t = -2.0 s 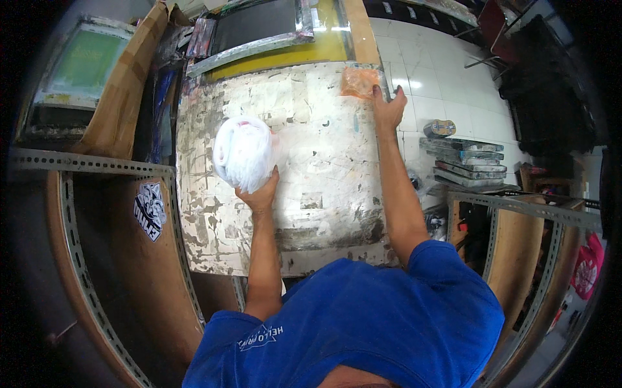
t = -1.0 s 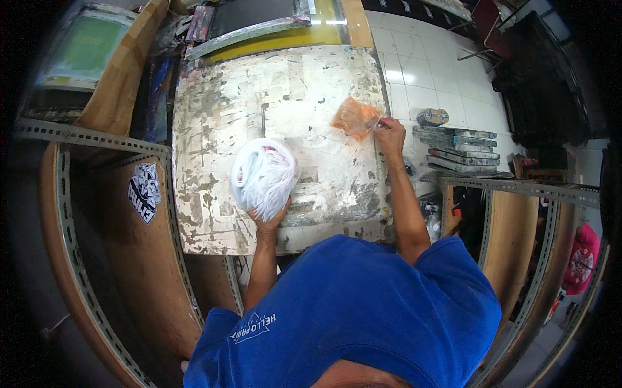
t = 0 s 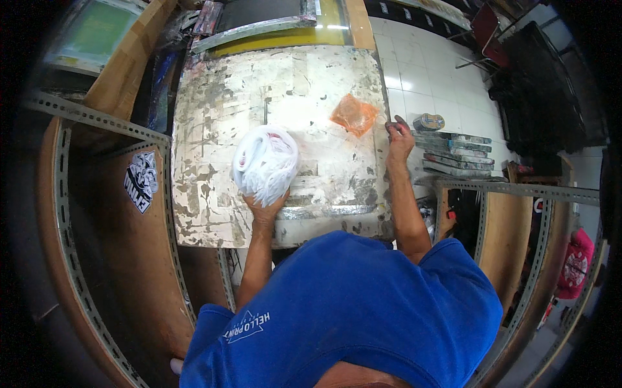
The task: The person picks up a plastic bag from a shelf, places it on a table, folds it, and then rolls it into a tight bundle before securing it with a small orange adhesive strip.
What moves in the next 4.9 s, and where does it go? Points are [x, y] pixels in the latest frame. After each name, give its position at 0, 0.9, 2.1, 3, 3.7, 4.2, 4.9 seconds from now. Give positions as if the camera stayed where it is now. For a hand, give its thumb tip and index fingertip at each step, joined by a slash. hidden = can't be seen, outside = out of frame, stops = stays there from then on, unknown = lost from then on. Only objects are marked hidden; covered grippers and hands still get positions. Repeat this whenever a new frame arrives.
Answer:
roll of white plastic bags: [266, 164] [284, 160] [289, 151] [282, 158] [293, 157] [285, 153] [286, 145]
thin rubber band: hidden hidden hidden [245, 128] hidden hidden [293, 188]
left hand: [286, 185]/[266, 166] [294, 182]/[236, 162] [290, 179]/[253, 160] [290, 180]/[261, 163] [294, 180]/[262, 165] [292, 173]/[261, 161] [294, 166]/[268, 153]
right hand: [387, 125]/[389, 122] [249, 149]/[241, 149] [255, 143]/[241, 147] [278, 156]/[283, 144] [277, 143]/[287, 130] [309, 164]/[319, 158] [317, 206]/[295, 189]

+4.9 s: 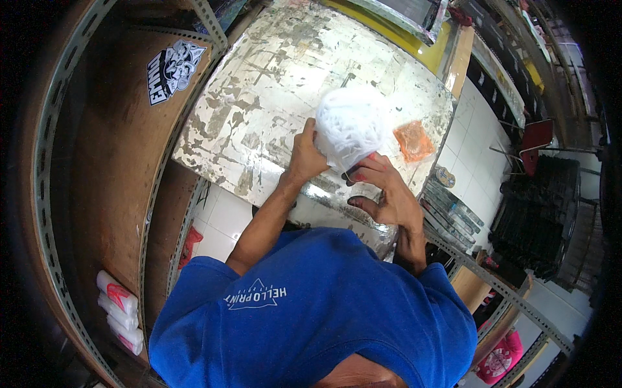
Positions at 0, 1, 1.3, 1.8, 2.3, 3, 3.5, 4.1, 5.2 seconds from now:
roll of white plastic bags: [350, 128] [357, 127] [351, 123] [347, 152] [358, 116] [345, 115] [332, 115] [354, 118] [354, 114]
left hand: [345, 152]/[328, 123] [347, 157]/[329, 123] [349, 142]/[328, 110] [323, 127]/[340, 134] [320, 138]/[313, 95] [355, 141]/[338, 95] [349, 133]/[331, 90] [344, 143]/[335, 101] [404, 170]/[411, 133]
right hand: [356, 204]/[350, 178] [381, 188]/[376, 170] [391, 149]/[412, 114] [353, 188]/[368, 115] [359, 155]/[389, 85] [341, 141]/[351, 72] [323, 145]/[336, 72] [426, 163]/[426, 163] [416, 149]/[415, 149]

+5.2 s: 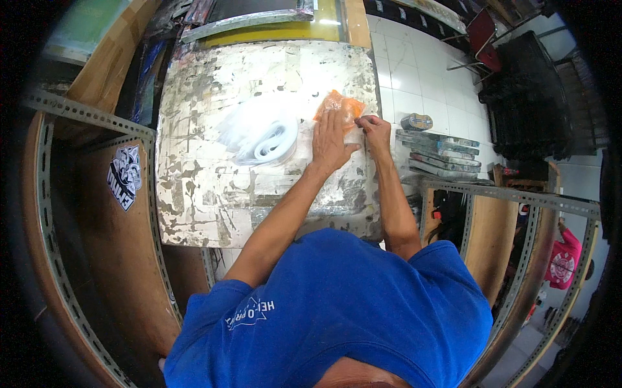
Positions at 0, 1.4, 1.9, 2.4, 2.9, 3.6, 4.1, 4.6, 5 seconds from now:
roll of white plastic bags: [260, 134] [260, 134] [260, 134] [260, 134] [264, 129] [255, 138] [267, 131] [274, 130] [278, 142]
thin rubber band: hidden hidden [360, 139] [340, 145] [311, 102] hidden hidden hidden hidden
left hand: [356, 145]/[340, 109] [347, 143]/[334, 107] [358, 141]/[357, 140] [332, 179]/[333, 164] [282, 169]/[229, 117] [282, 150]/[254, 122] [286, 154]/[224, 116] [288, 151]/[246, 128] [285, 149]/[246, 132]
right hand: [359, 119]/[358, 119] [371, 125]/[370, 124] [368, 144]/[365, 142] [351, 156]/[334, 135] [319, 112]/[307, 93] [269, 154]/[246, 114] [242, 132]/[241, 114] [242, 133]/[252, 111] [245, 151]/[244, 144]

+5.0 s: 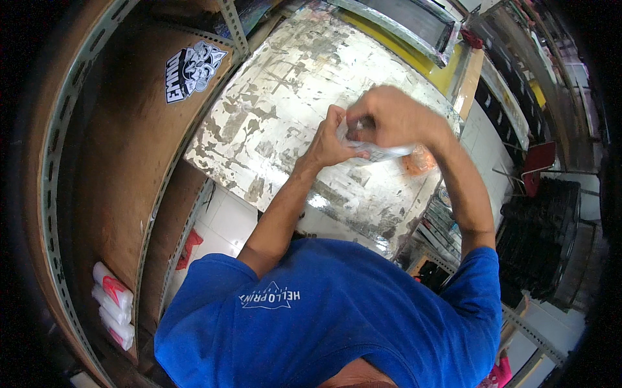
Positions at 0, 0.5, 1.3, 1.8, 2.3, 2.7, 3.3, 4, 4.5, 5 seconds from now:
roll of white plastic bags: [374, 147] [371, 134] [379, 138] [381, 135] [380, 137] [380, 136] [385, 137] [369, 138] stops
thin rubber band: hidden [376, 149] [381, 156] [384, 160] hidden hidden hidden hidden hidden hidden
left hand: [368, 155]/[344, 117] [369, 153]/[352, 123] [369, 158]/[350, 128] [369, 150]/[347, 128] [366, 143]/[354, 121] [370, 150]/[353, 126] [358, 159]/[353, 126] [354, 160]/[343, 144] [357, 160]/[340, 155] [349, 154]/[336, 130]
right hand: [358, 137]/[359, 131] [380, 163]/[391, 163] [393, 126]/[413, 126] [397, 195]/[395, 168] [373, 206]/[366, 179] [362, 196]/[357, 178] [408, 168]/[407, 152] [368, 155]/[365, 107] [364, 142]/[367, 118] [363, 153]/[370, 117]

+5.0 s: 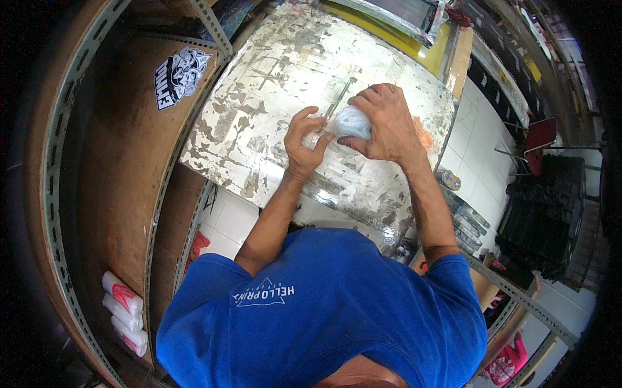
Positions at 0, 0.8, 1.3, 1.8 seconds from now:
roll of white plastic bags: [352, 124] [367, 121] [362, 120] [343, 114]
left hand: [339, 141]/[323, 118] [353, 163]/[333, 109] [355, 157]/[343, 104] [351, 150]/[339, 116]
right hand: [351, 138]/[354, 102] [351, 160]/[390, 116] [377, 140]/[429, 92] [358, 118]/[385, 76]

